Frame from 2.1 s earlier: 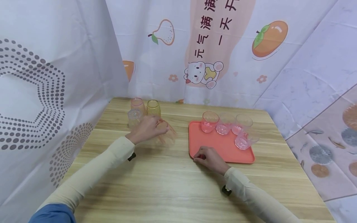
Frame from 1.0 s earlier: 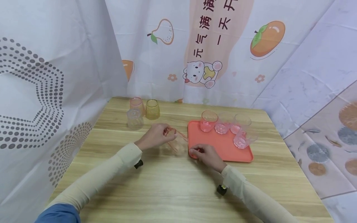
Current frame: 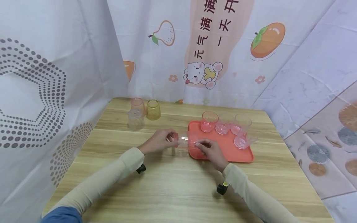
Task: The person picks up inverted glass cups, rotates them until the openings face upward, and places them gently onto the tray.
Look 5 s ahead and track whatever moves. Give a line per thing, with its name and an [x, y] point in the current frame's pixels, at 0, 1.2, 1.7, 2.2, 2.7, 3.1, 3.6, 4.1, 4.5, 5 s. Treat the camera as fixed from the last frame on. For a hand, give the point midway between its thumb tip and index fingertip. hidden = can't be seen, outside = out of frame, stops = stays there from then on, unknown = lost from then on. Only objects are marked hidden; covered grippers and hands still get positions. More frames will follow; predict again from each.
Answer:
pink glass cup: [186, 140] [199, 135] [208, 138] [222, 143] [234, 147] [238, 149] stops
left hand: [177, 141] [186, 156] stops
right hand: [195, 145] [206, 141] [215, 143] [229, 148] [240, 153] [243, 156] [242, 155] [237, 151] [228, 150] [214, 152]

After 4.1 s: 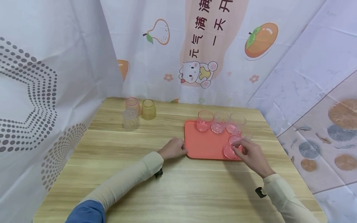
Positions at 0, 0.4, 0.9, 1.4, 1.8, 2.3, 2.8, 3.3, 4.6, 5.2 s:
left hand: [182, 154] [182, 153] [183, 154] [182, 153] [183, 153] [183, 153] [177, 143] [158, 125] [127, 117] [129, 119]
right hand: [233, 150] [224, 149] [210, 151] [198, 155] [192, 159] stops

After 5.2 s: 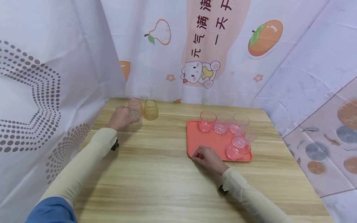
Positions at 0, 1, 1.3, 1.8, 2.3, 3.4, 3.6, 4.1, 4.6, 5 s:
clear glass cup: [133, 118] [137, 122] [140, 124] [144, 127] [148, 129] [164, 135] [170, 136] [177, 137] [184, 140] [185, 139]
left hand: [131, 119] [134, 120] [138, 121] [144, 123] [148, 126] [164, 133] [167, 133] [174, 137] [176, 142] [178, 143]
right hand: [192, 161] [192, 161] [192, 161] [192, 161] [192, 161] [191, 160] [189, 158] [188, 152] [193, 147] [194, 145]

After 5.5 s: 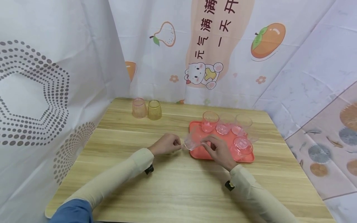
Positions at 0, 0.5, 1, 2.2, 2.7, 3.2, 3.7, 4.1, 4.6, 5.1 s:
clear glass cup: [194, 139] [203, 138] [211, 138] [223, 137] stops
left hand: [180, 148] [186, 152] [188, 153] [188, 154] [188, 153] [188, 153] [188, 153] [188, 153] [181, 143] [148, 112]
right hand: [201, 145] [209, 143] [217, 142] [225, 141] [222, 138] [213, 143] [201, 154] [195, 160] stops

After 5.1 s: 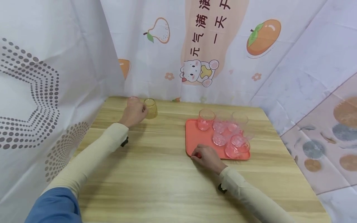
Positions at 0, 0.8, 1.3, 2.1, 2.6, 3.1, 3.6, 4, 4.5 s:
pink glass cup: [133, 101] [137, 107] [137, 106] [136, 109] [136, 112] [138, 116] [142, 121] [148, 125] [158, 131]
left hand: [143, 111] [130, 104] [132, 102] [133, 108] [133, 109] [135, 112] [139, 115] [148, 120] [158, 126]

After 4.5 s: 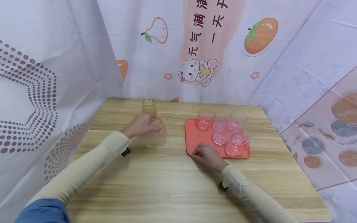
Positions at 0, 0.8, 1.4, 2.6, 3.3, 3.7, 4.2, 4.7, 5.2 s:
pink glass cup: [157, 131] [173, 136] [178, 139] [184, 137] [192, 132] [193, 132] [193, 129] [192, 126] [193, 125]
left hand: [158, 126] [169, 131] [171, 133] [172, 140] [178, 149] [183, 154] stops
right hand: [191, 159] [189, 154] [187, 146] [191, 142] [198, 139] [199, 139] [196, 135] [193, 132] [193, 130]

